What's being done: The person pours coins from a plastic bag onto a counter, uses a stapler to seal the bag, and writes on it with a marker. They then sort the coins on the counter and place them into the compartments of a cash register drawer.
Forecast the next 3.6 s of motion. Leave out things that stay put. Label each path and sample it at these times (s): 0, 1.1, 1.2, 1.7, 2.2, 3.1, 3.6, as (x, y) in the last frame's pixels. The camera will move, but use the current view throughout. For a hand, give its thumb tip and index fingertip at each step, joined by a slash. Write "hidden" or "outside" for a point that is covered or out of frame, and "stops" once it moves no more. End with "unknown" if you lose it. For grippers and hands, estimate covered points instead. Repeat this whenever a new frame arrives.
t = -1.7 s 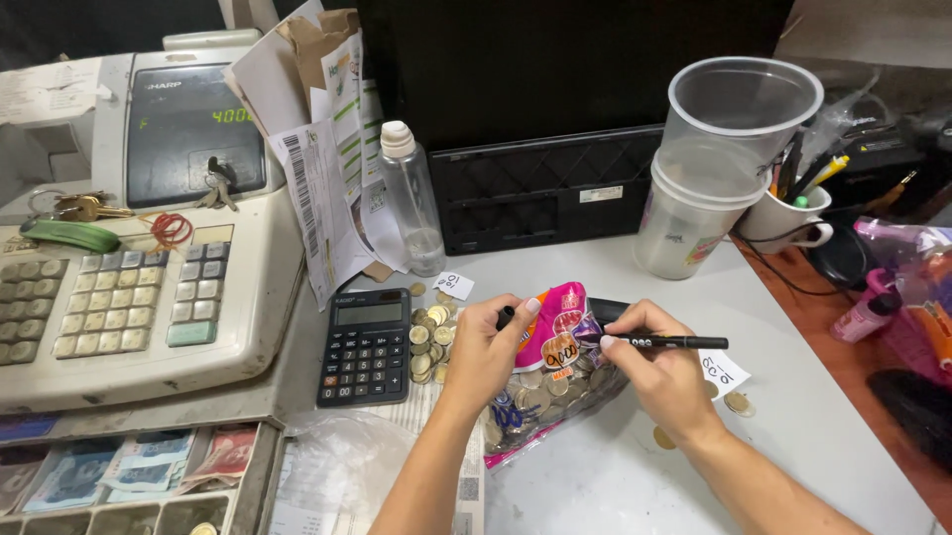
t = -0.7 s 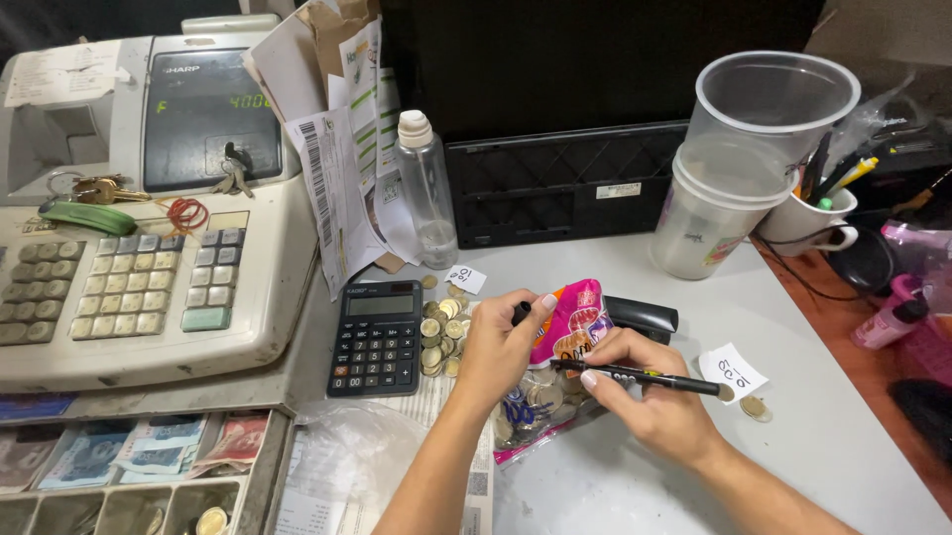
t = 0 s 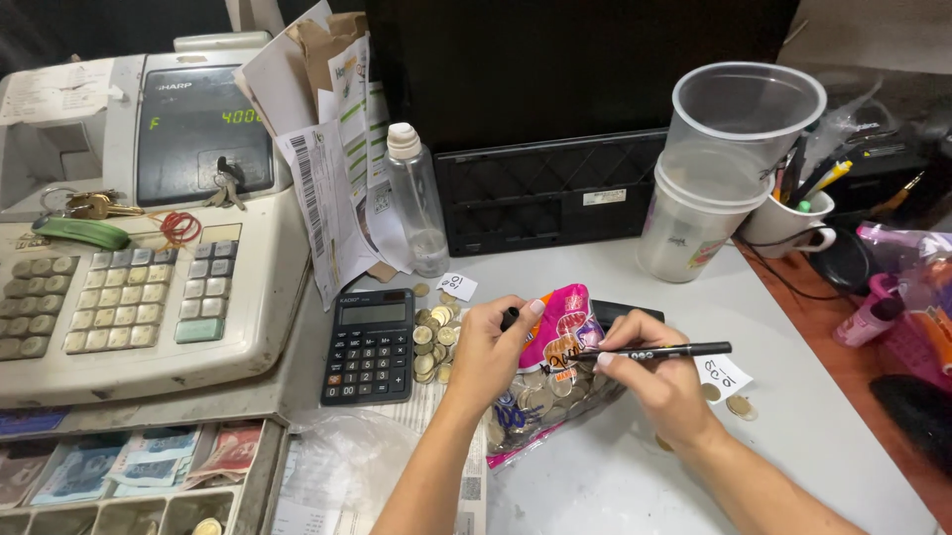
black marker pen: (652, 352) (639, 359) (641, 365) (729, 275) (672, 298) (712, 302) (712, 302)
pink candy bag filled with coins: (547, 377) (563, 377) (566, 380) (565, 379) (563, 376) (583, 386) (615, 384)
left hand: (539, 301)/(529, 340) (555, 331)/(551, 345) (558, 350)/(560, 349) (559, 320)/(530, 351) (556, 337)/(547, 344) (571, 364)/(548, 379) (581, 389)/(566, 387)
right hand: (602, 357)/(611, 357) (583, 367)/(579, 346) (581, 369)/(580, 350) (707, 271)/(690, 285) (666, 298)/(662, 265) (603, 342)/(604, 341) (631, 345)/(628, 344)

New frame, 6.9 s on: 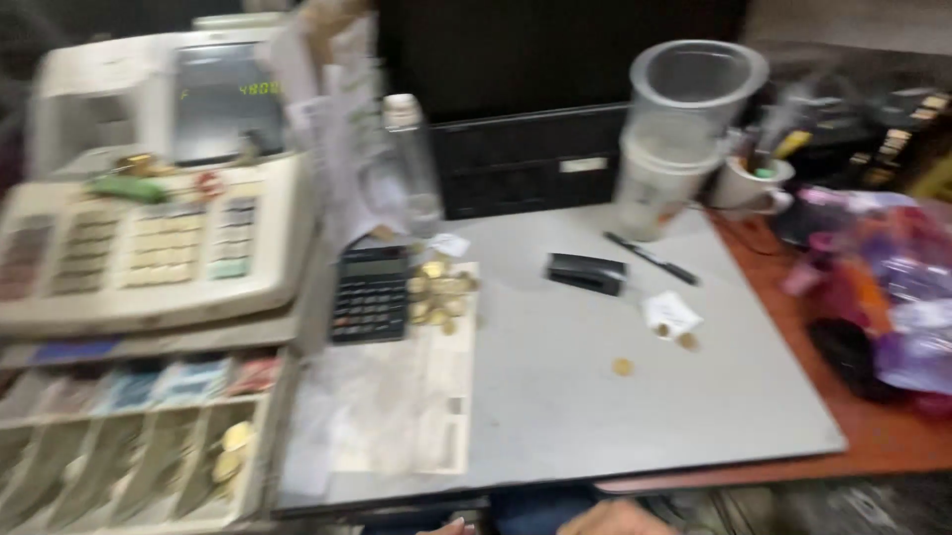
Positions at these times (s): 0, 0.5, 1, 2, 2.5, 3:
pile of gold and silver coins: (439, 294) (439, 294) (439, 294) (478, 342) (483, 333) (523, 368)
crumpled clear plastic bag: (364, 394) (364, 394) (384, 393) (380, 387) (372, 372) (377, 361)
left hand: (451, 509)/(444, 488) (436, 465)/(404, 435) (408, 349)/(388, 317) (426, 365)/(412, 324) (393, 373)/(398, 324) (446, 361)/(448, 337)

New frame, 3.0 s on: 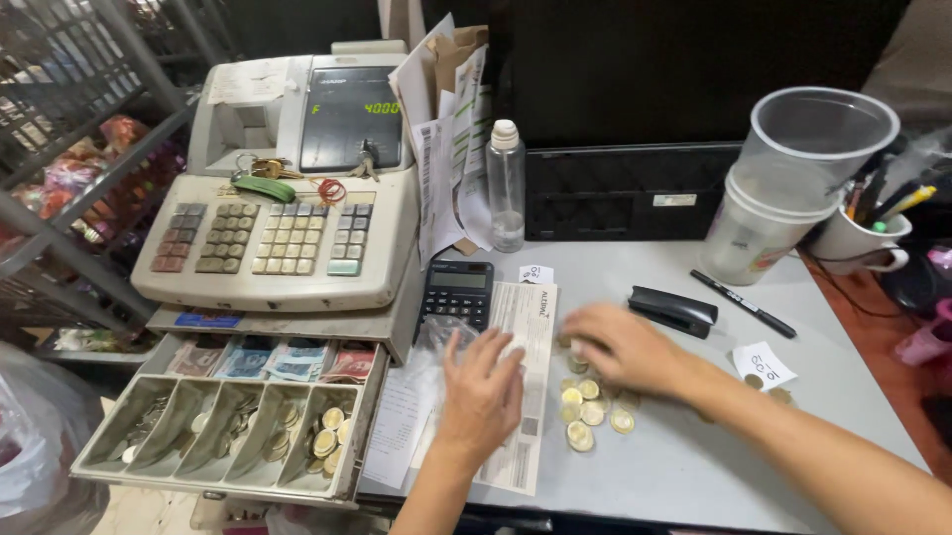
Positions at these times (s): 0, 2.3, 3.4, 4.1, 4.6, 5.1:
small brass coin: (779, 397) (721, 410) hidden hidden hidden hidden
right hand: (578, 352)/(563, 343) (780, 484)/(703, 425) (706, 436)/(717, 382) (748, 476)/(732, 439) unknown

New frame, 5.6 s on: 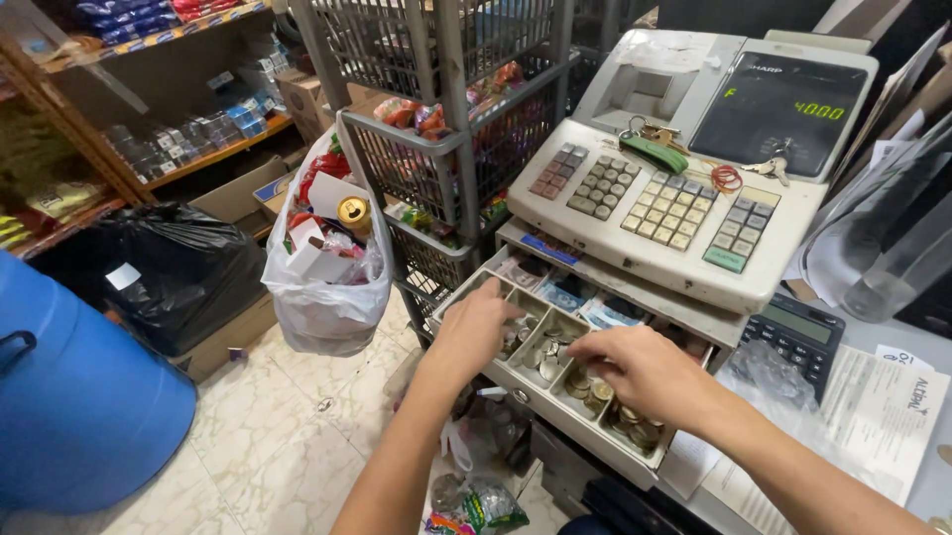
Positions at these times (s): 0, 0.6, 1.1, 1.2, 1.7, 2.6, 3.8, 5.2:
left hand: (510, 332)/(518, 321) (489, 295)/(491, 280) (492, 293)/(490, 279) (492, 293)/(490, 280) (486, 292)/(484, 280) (483, 290)/(481, 280) (502, 293)/(501, 306) (502, 293)/(504, 298)
right hand: (588, 360)/(569, 355) (510, 329)/(511, 314) (527, 317)/(516, 312) (537, 327)/(527, 322) (512, 338)/(516, 324) (513, 320)/(519, 311) (523, 303)/(530, 306) (529, 306)/(536, 306)

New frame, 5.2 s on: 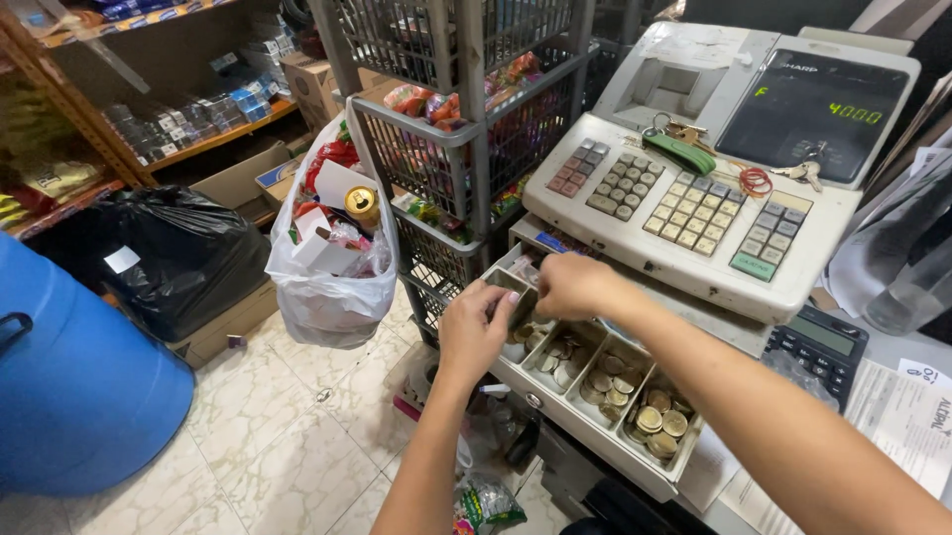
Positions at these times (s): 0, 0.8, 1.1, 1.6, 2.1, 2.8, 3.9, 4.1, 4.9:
left hand: (514, 295)/(515, 301) (488, 279)/(502, 287) (470, 278)/(492, 291) (443, 293)/(467, 306) (503, 281)/(523, 292) (468, 272)/(484, 281) (521, 287)/(540, 300) (494, 305)/(510, 305) (530, 367)/(504, 323)
right hand: (540, 310)/(547, 309) (639, 336)/(640, 348) (645, 345)/(645, 356) (529, 349)/(540, 317) (559, 331)/(567, 340) (503, 383)/(530, 369) (573, 335)/(566, 341) (570, 327)/(562, 323) (644, 366)/(641, 360)

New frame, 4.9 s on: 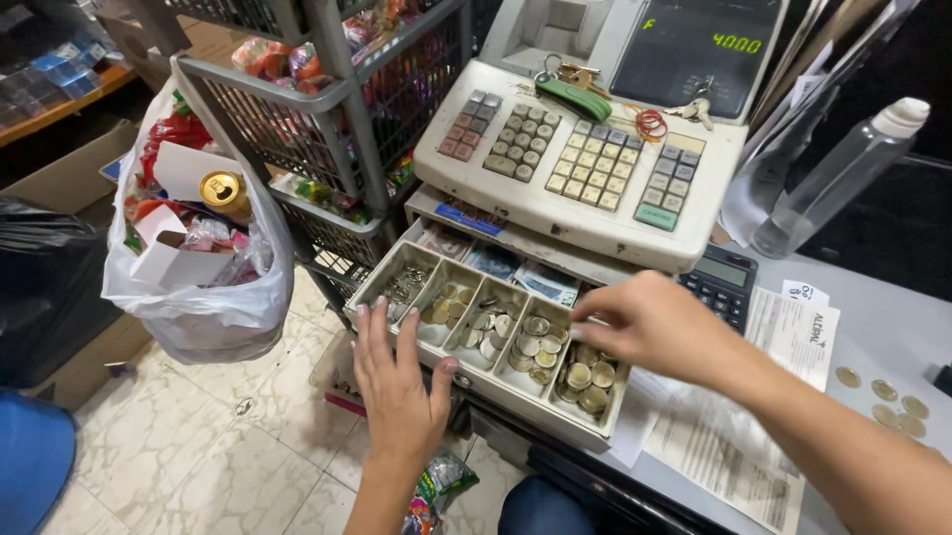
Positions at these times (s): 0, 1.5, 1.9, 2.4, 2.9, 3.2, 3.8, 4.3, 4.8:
right hand: (568, 338)/(565, 330) (535, 309)/(540, 318) (540, 336)/(553, 340) (560, 313)/(550, 327) (523, 308)/(521, 317) (547, 319)/(552, 329) (492, 310)/(494, 304) (441, 317)/(447, 302) (446, 302)/(448, 281)

